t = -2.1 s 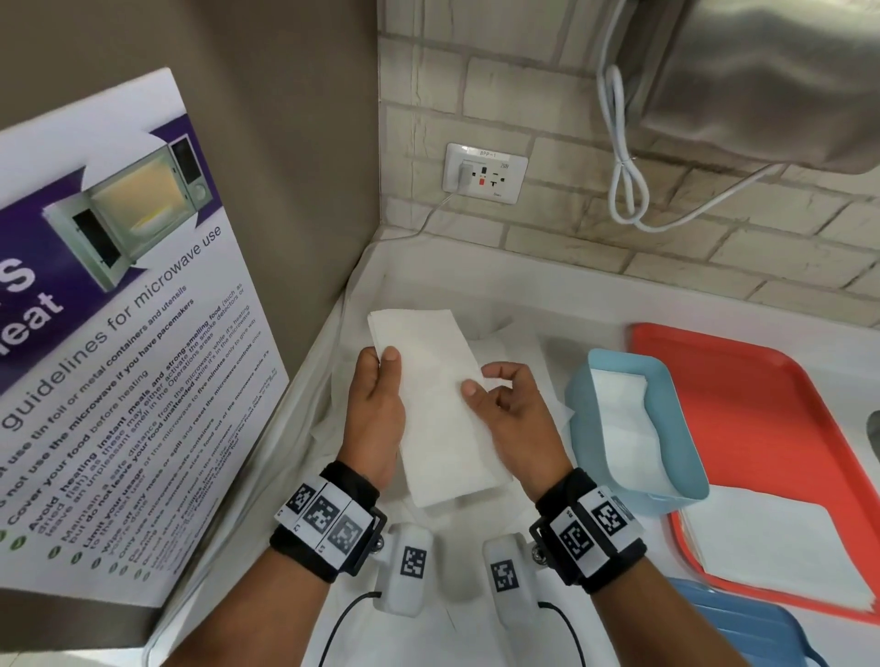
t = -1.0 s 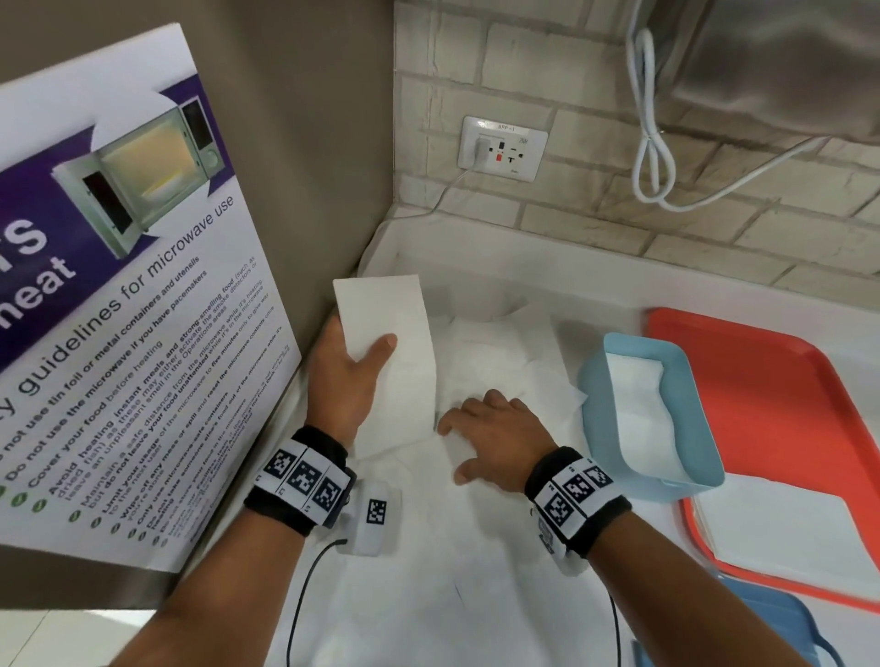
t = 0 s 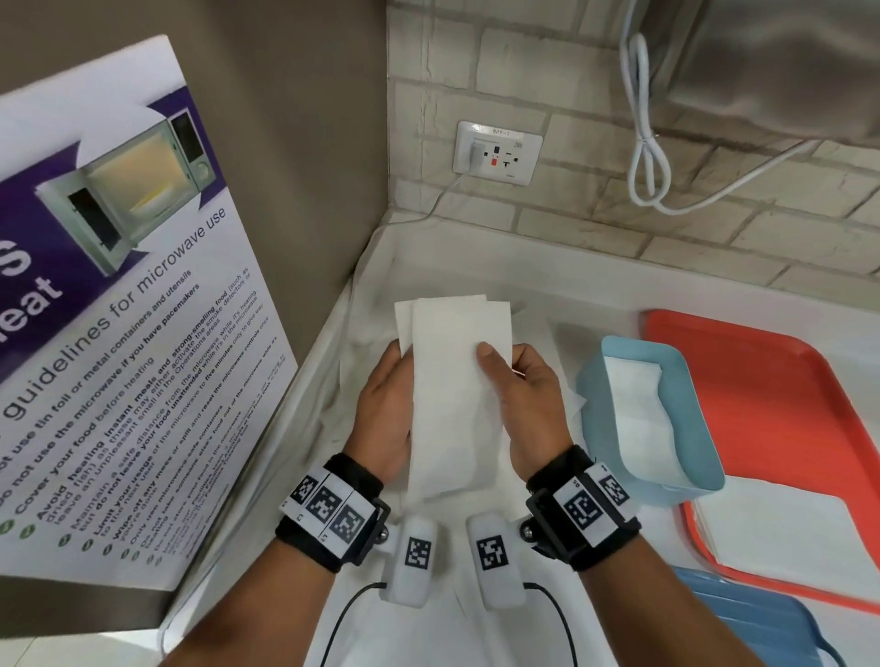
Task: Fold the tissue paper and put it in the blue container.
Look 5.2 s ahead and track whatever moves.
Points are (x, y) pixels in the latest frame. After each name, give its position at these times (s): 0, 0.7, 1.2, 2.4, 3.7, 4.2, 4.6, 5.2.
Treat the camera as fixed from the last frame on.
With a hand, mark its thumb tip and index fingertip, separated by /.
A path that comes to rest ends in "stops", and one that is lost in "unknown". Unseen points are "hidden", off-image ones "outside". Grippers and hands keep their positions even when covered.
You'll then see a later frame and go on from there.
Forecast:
stack of white folded tissues: (407, 337) (448, 390) (408, 360) (421, 375) (409, 339) (468, 411) (461, 391) (445, 404)
left hand: (429, 353)/(439, 340) (447, 360)/(430, 342) (398, 342)/(384, 318) (411, 353)/(403, 338) (445, 350)/(407, 285) (469, 352)/(461, 338) (439, 317)/(433, 322) (425, 321)/(422, 327)
right hand: (474, 344)/(480, 360) (458, 363)/(478, 350) (515, 422)/(548, 403) (561, 390)/(560, 391) (479, 356)/(493, 320) (493, 330)/(506, 302) (460, 366)/(493, 328) (458, 401)/(458, 377)

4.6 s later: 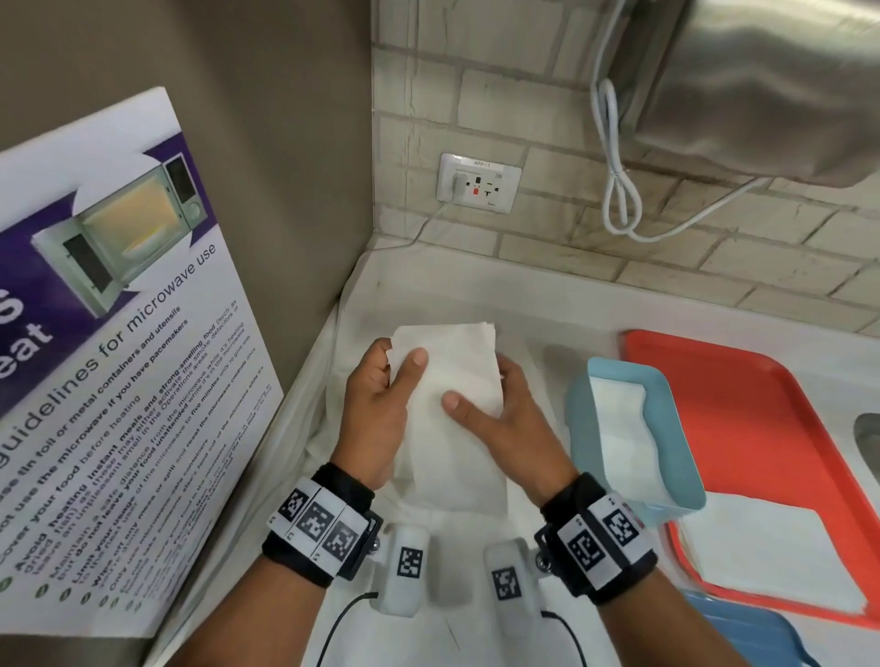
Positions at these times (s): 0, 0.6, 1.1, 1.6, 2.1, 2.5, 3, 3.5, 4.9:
stack of white folded tissues: (448, 417) (433, 430) (449, 427) (453, 420) (446, 418) (454, 415) (469, 426) (464, 440) (641, 414)
left hand: (426, 345)/(420, 348) (412, 348)/(409, 354) (419, 372)/(426, 352) (444, 367)/(441, 354) (423, 355)/(427, 349) (406, 370)/(382, 338) (428, 425)/(421, 417) (431, 443)/(431, 425) (637, 359)/(633, 321)
right hand: (448, 393)/(478, 353) (446, 427)/(445, 402) (468, 387)/(499, 364) (491, 358)/(497, 375) (457, 384)/(488, 354) (495, 416)/(496, 424) (509, 428)/(509, 436) (508, 464)/(504, 453) (672, 448)/(657, 438)

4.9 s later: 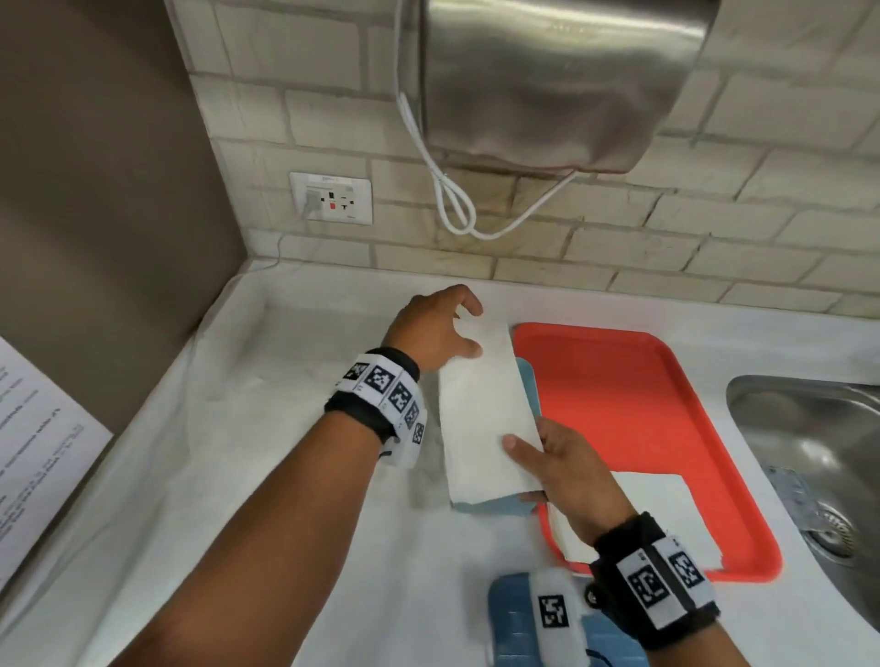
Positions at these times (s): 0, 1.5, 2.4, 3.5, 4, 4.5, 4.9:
stack of white folded tissues: (485, 406) (510, 425) (496, 434) stops
stack of white folded tissues: hidden hidden hidden (260, 497) (184, 443) (176, 447) (183, 441)
white folded tissue: hidden hidden hidden hidden hidden (301, 510) (322, 469)
left hand: (480, 352)/(477, 316) (501, 440)/(508, 406) (276, 462)/(274, 465) (238, 439)/(251, 424) (176, 422)/(183, 401) (164, 420)/(166, 406) (154, 408)/(170, 399)
right hand: (505, 435)/(498, 427) (466, 501)/(465, 482) (333, 479)/(362, 451) (287, 479)/(288, 458) (312, 473)/(329, 448) (292, 467)/(312, 467) (335, 412)/(327, 421)

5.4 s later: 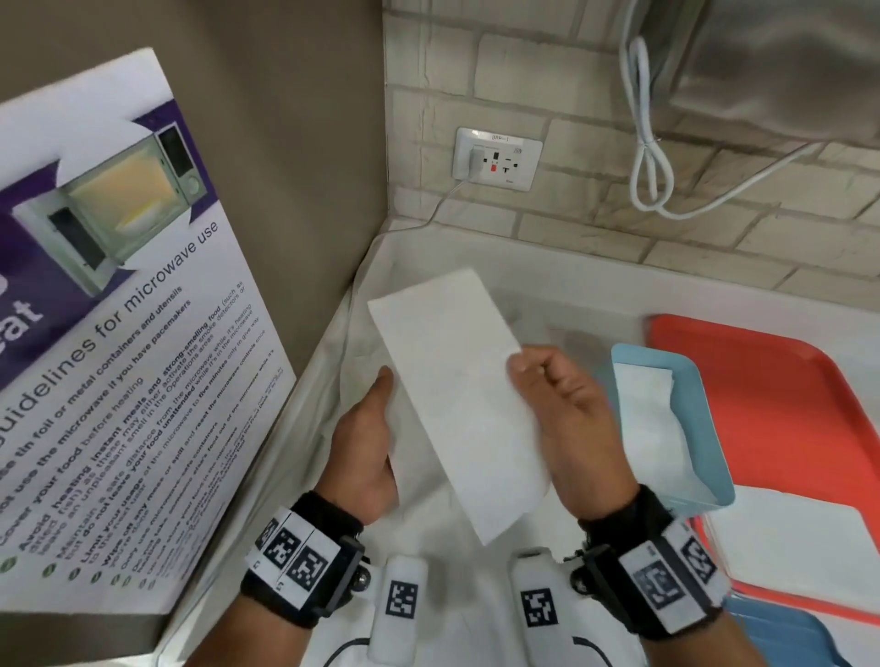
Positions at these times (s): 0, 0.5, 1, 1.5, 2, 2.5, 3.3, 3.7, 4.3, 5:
stack of white folded tissues: (408, 454) (438, 443) (422, 426) (376, 373) (378, 385) (386, 383) (398, 429) (430, 407) (379, 372) (372, 391)
white folded tissue: (459, 399) (440, 443) hidden hidden hidden hidden hidden hidden hidden hidden
white folded tissue: hidden hidden hidden hidden hidden (483, 416) (441, 394) hidden hidden hidden
left hand: (398, 366)/(424, 371) (358, 356)/(433, 361) (402, 371)/(422, 364) (360, 344)/(375, 337) (360, 344)/(376, 342) (361, 346)/(376, 345) (393, 342)/(421, 347) (412, 348)/(426, 343) (359, 326)/(367, 321) (353, 341)/(359, 336)
right hand: (515, 365)/(506, 375) (477, 409)/(473, 416) (449, 453)/(451, 457) (483, 446)/(485, 436) (457, 426)/(474, 394) (473, 392)/(482, 400) (470, 369)/(471, 376) (452, 387)/(460, 401) (493, 417)/(499, 410) (458, 377)/(465, 374)

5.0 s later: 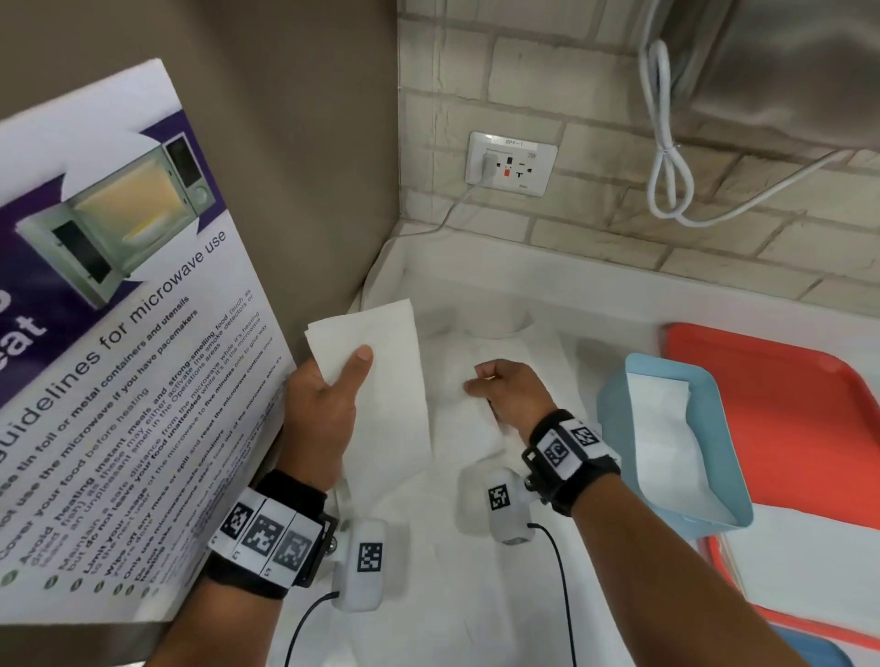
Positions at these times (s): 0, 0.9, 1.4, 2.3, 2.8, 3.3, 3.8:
stack of white folded tissues: (380, 399) (402, 401) (435, 416) (435, 416) (435, 406) (402, 371) (389, 376)
white folded tissue: (465, 410) (477, 360) (435, 416) hidden hidden hidden hidden
left hand: (361, 348)/(367, 343) (381, 334)/(397, 342) (374, 317)/(413, 335) (413, 346)/(434, 347) (433, 368)/(429, 343) (400, 360)/(392, 336) (389, 357)/(382, 341)
right hand: (467, 385)/(474, 382) (502, 350)/(496, 326) (449, 388)/(463, 357) (435, 422)/(438, 412) (449, 435)/(450, 415) (501, 417)/(511, 394) (465, 410)/(488, 385)

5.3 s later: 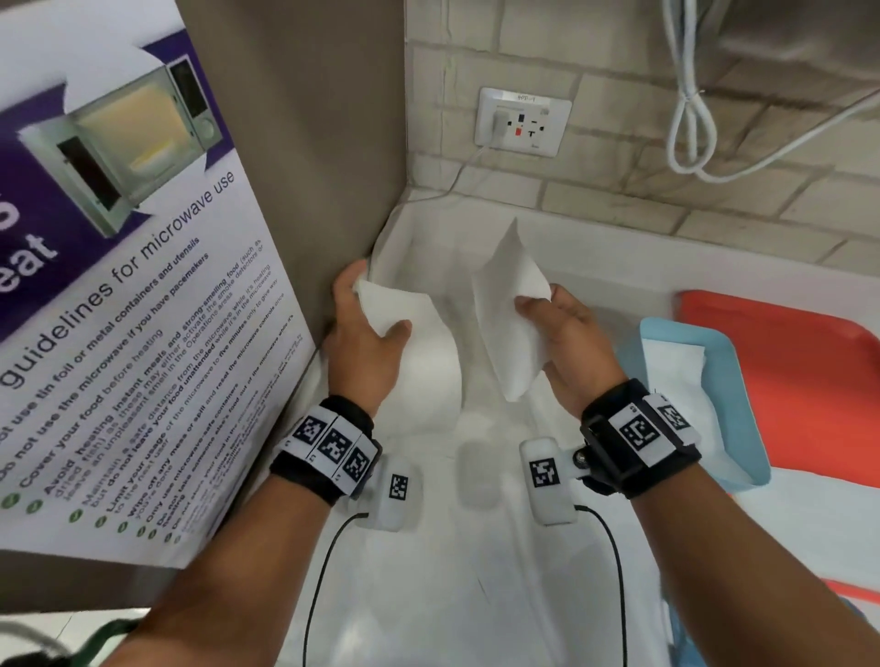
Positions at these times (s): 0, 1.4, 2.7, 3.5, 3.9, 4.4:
stack of white folded tissues: (417, 355) (467, 323) (483, 364) (485, 379) (495, 375) (676, 366)
white folded tissue: (510, 311) (469, 315) hidden hidden hidden hidden
left hand: (407, 324)/(371, 267) (448, 293)/(449, 287) (463, 367)/(446, 334) (454, 384)/(446, 365) (469, 372)/(456, 354) (666, 310)/(650, 281)
right hand: (517, 302)/(515, 299) (472, 319)/(486, 296) (527, 388)/(534, 381) (530, 406)/(531, 385) (546, 404)/(545, 385) (699, 400)/(705, 398)

